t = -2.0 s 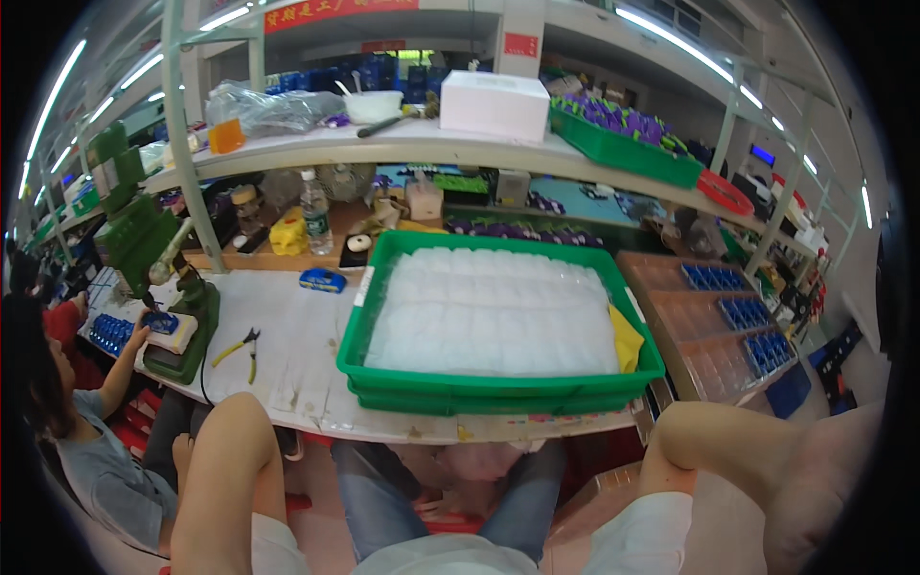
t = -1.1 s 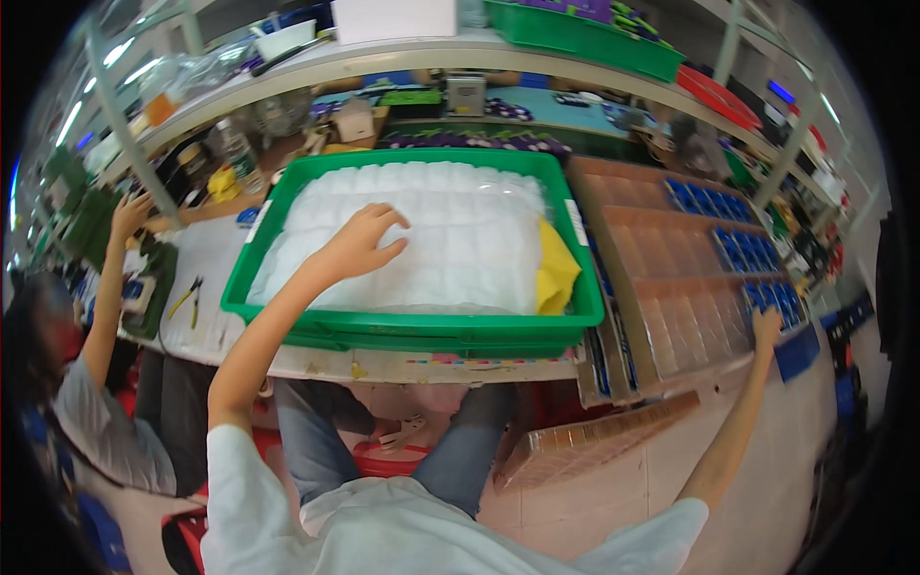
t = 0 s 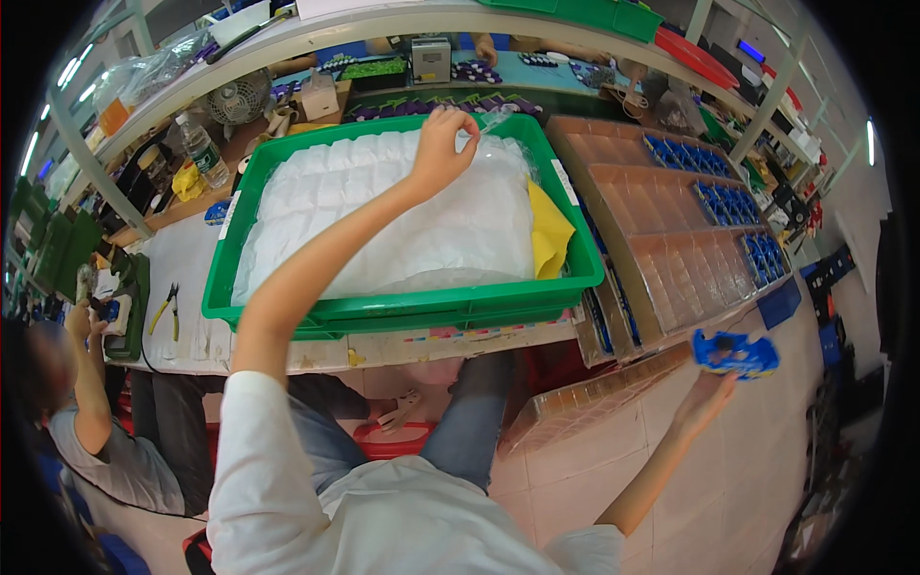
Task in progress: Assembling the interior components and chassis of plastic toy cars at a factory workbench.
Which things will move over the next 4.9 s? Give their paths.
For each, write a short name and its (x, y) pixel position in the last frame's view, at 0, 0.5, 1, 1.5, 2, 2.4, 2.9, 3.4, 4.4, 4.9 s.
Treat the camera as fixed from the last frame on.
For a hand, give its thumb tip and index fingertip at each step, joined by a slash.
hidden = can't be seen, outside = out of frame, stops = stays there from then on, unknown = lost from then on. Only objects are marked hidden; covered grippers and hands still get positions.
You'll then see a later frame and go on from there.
blue toy car body shell: (735, 354) (485, 373) (410, 378) (410, 405) (435, 434) (439, 421) (415, 378) (396, 355) (424, 359) (425, 362)
clear plastic car window insert: (486, 124) (273, 332) (207, 342) (221, 347) (271, 365) (279, 369) (182, 344) (286, 375) (329, 384) (333, 384)
left hand: (473, 140)/(471, 135) (313, 368)/(318, 361) (261, 378)/(264, 375) (266, 385)/(267, 378) (286, 402)/(289, 396) (262, 393)/(308, 378) (239, 377)/(238, 366) (306, 426)/(304, 414) (349, 438)/(331, 432) (350, 439)/(334, 428)
right hand: (733, 373)/(737, 352) (459, 406)/(468, 346) (433, 413)/(397, 351) (422, 402)/(377, 375) (398, 384)/(309, 376) (422, 364)/(320, 363) (386, 382)/(348, 347) (361, 404)/(352, 339) (353, 427)/(379, 347) (376, 423)/(386, 346)

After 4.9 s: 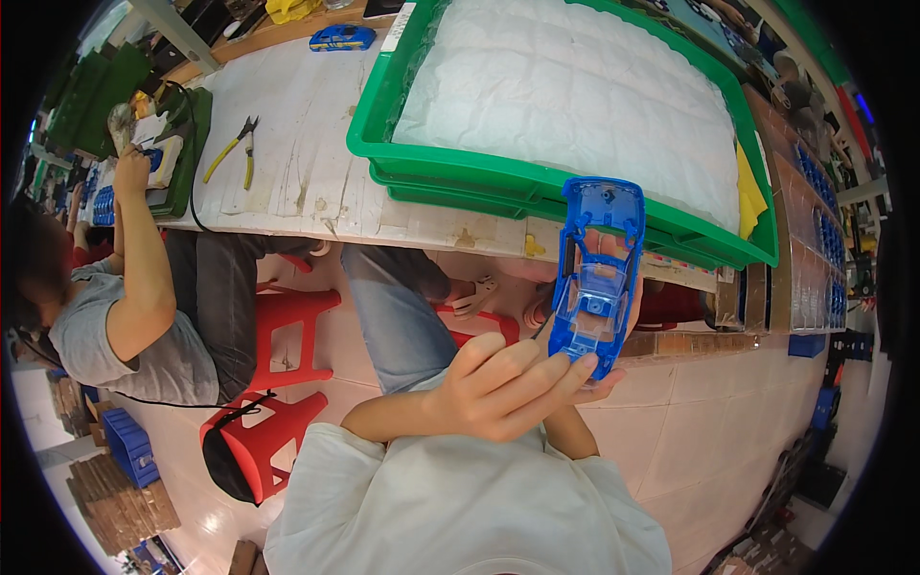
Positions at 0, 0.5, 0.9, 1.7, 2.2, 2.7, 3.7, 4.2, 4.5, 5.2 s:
blue toy car body shell: (597, 273) (599, 280) (601, 282) (603, 292) (607, 287) (606, 285) (551, 300) (572, 289) (577, 289) (579, 299)
clear plastic car window insert: (594, 300) (596, 311) (598, 313) (597, 314) (601, 312) (573, 300) (465, 249) (569, 337) (568, 343) (571, 326)
left hand: (584, 370)/(591, 360) (584, 376)/(590, 366) (589, 377)/(595, 371) (596, 384)/(592, 362) (575, 378)/(596, 368) (492, 334)/(498, 335) (424, 245)/(435, 235) (530, 394)/(550, 389) (526, 397)/(544, 394) (529, 386)/(550, 378)
right hand: (636, 357)/(637, 262) (626, 367)/(630, 273) (628, 368)/(628, 274) (612, 332)/(623, 281) (639, 370)/(641, 277) (641, 323)/(598, 235) (597, 344)/(551, 261) (645, 341)/(582, 256) (624, 324)/(586, 263) (632, 331)/(562, 284)

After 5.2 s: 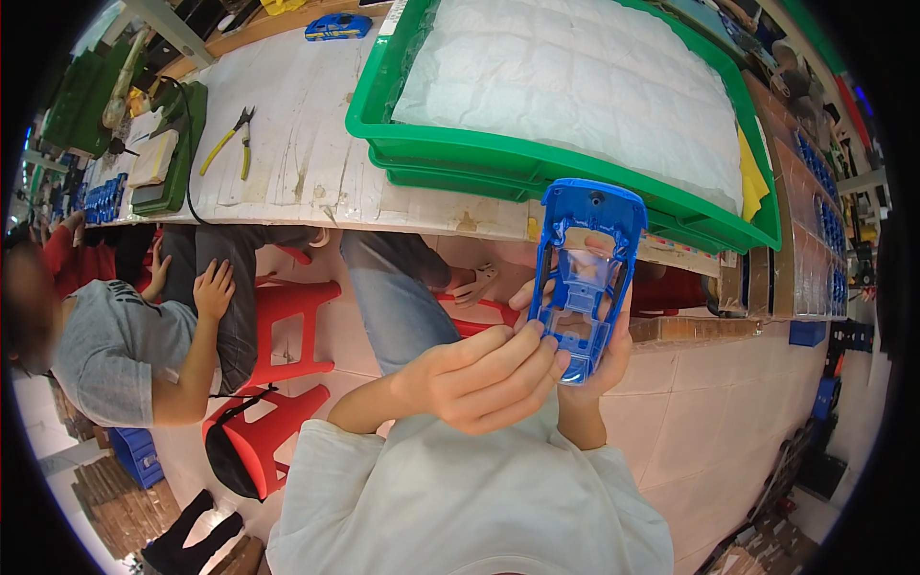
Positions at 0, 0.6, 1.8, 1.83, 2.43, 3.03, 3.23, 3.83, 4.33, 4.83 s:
blue toy car body shell: (585, 277) (573, 272) (540, 262) (535, 267) (523, 263) (523, 264) (523, 262) (528, 263) (524, 265) (520, 267)
clear plastic car window insert: (578, 305) (568, 299) (544, 272) (539, 275) (522, 269) stops
left hand: (536, 367)/(558, 358) (516, 360)/(545, 341) (538, 330)/(545, 279) (534, 332)/(545, 287) (497, 253)/(504, 228) (497, 253)/(501, 226) (496, 251)/(501, 225) (504, 248)/(506, 228) (503, 254)/(503, 230) (509, 254)/(503, 235)
right hand: (640, 309)/(567, 263) (623, 311)/(580, 245) (567, 291)/(555, 231) (568, 296)/(552, 232) (526, 257)/(534, 239) (529, 241)/(542, 252) (528, 241)/(541, 254) (530, 241)/(548, 254) (524, 247)/(541, 253) (523, 249)/(544, 256)

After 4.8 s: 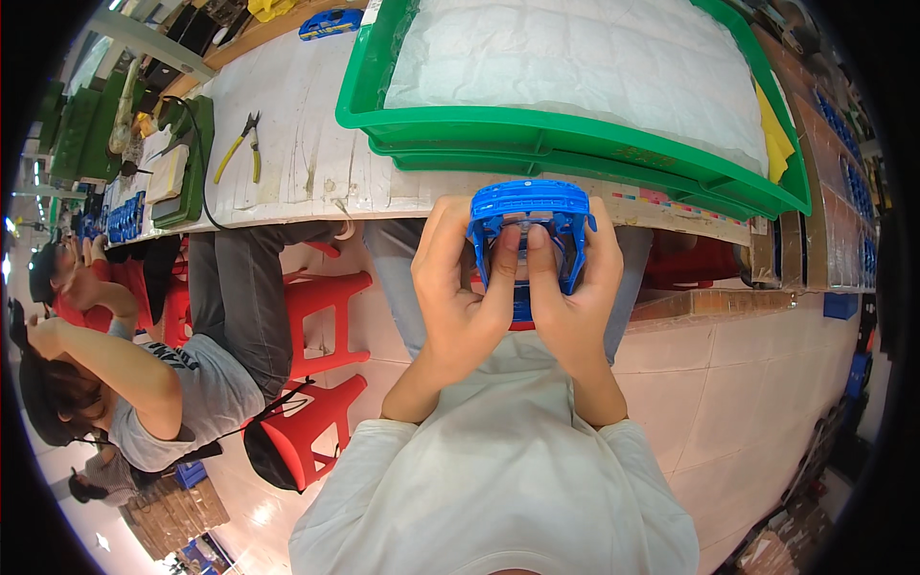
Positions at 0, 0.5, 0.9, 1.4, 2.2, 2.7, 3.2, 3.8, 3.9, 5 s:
blue toy car body shell: (528, 246) (526, 246) (533, 237) (526, 234) (524, 237) (529, 240) (521, 232) (525, 233) (525, 233) (545, 223)
clear plastic car window insert: (525, 250) (525, 250) (526, 241) (524, 240) (522, 242) (527, 245) (520, 239) (523, 239) (524, 240) (536, 230)
left hand: (515, 233)/(505, 214) (510, 232)/(503, 213) (512, 223)/(499, 205) (514, 218)/(507, 205) (513, 218)/(505, 204) (514, 222)/(507, 212) (509, 215)/(501, 200) (514, 220)/(506, 200) (514, 220)/(506, 201) (519, 232)/(506, 198)
right hand: (530, 226)/(552, 233) (532, 225)/(554, 231) (537, 218)/(549, 218) (532, 216)/(540, 209) (531, 219)/(542, 203) (535, 217)/(552, 227) (528, 213)/(542, 221) (533, 215)/(547, 223) (533, 214)/(548, 223) (549, 202)/(557, 217)

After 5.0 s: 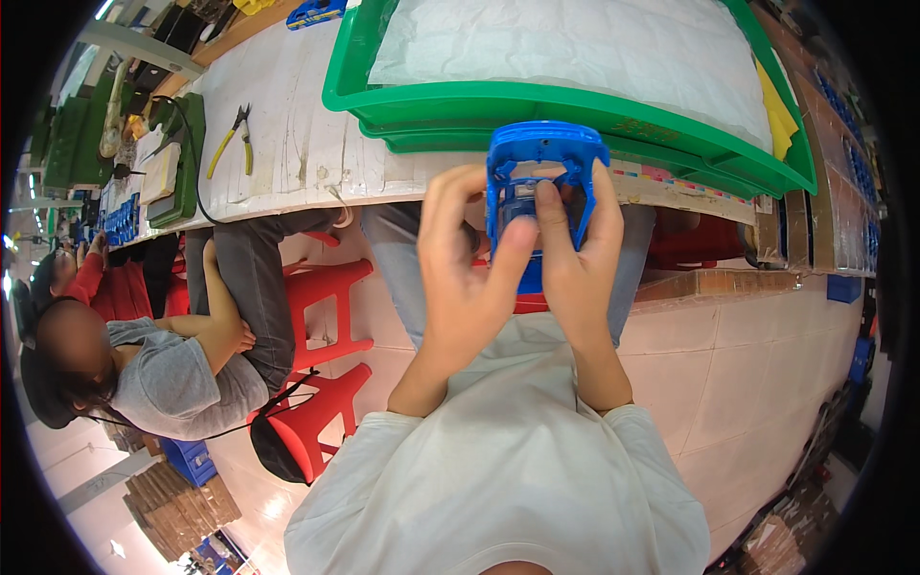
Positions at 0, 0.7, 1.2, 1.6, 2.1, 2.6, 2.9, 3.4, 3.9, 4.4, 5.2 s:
blue toy car body shell: (542, 201) (565, 209) (534, 196) (547, 201) (540, 203) (532, 213) (533, 211) (521, 225) (538, 234) stops
clear plastic car window insert: (533, 208) (550, 217) (528, 211) (540, 213) (536, 213) (535, 220) (535, 219) (522, 231) (536, 239) stops
left hand: (515, 211)/(500, 176) (528, 245)/(512, 203) (506, 225)/(497, 195) (521, 231)/(507, 196) (523, 233)/(517, 202) (533, 238)/(517, 204) (532, 234)/(519, 202) (497, 215)/(492, 206) (518, 224)/(518, 210) (516, 224)/(510, 216) (521, 224)/(511, 214)
right hand: (546, 179)/(555, 195) (557, 197)/(564, 161) (536, 243)/(530, 213) (544, 231)/(544, 210) (548, 228)/(544, 222) (546, 237)/(556, 239) (546, 235)/(556, 237) (536, 225)/(544, 216) (549, 221)/(561, 227) (543, 221)/(559, 232) (544, 208)/(567, 228)

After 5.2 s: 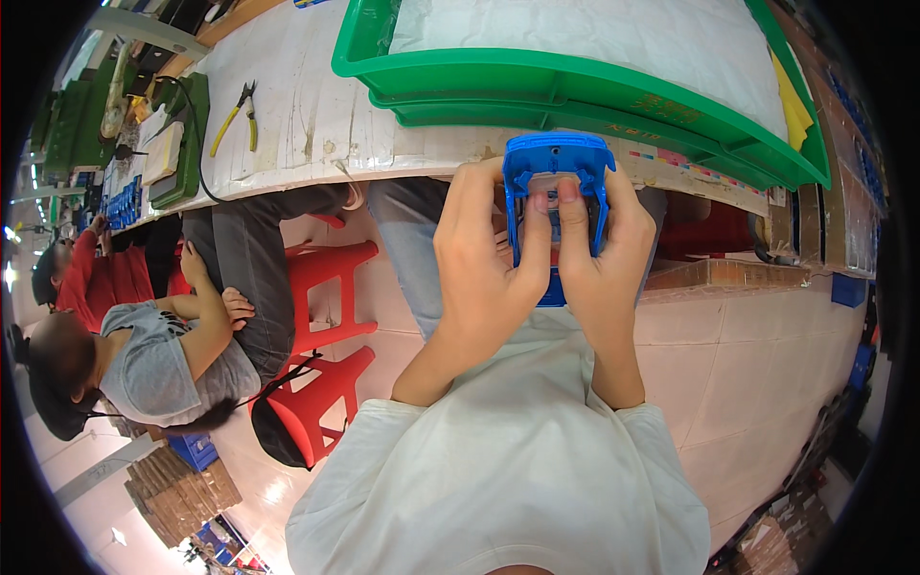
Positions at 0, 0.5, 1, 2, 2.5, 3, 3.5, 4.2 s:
blue toy car body shell: (556, 210) (528, 200) (526, 187) (532, 190) (495, 184) (283, 103) (318, 42) outside
clear plastic car window insert: (553, 216) (532, 208) (533, 194) (541, 199) (498, 194) hidden hidden hidden
left hand: (537, 195)/(527, 185) (507, 169)/(493, 175) (513, 163)/(494, 152) (549, 241)/(477, 146) (552, 252)/(457, 173) (301, 115)/(271, 115) (284, 44)/(260, 24) (739, 46)/(745, 42)
right hand: (561, 180)/(584, 203) (544, 206)/(553, 186) (593, 214)/(528, 185) (610, 227)/(541, 182) (608, 287)/(532, 169) (762, 242)/(774, 221) unknown

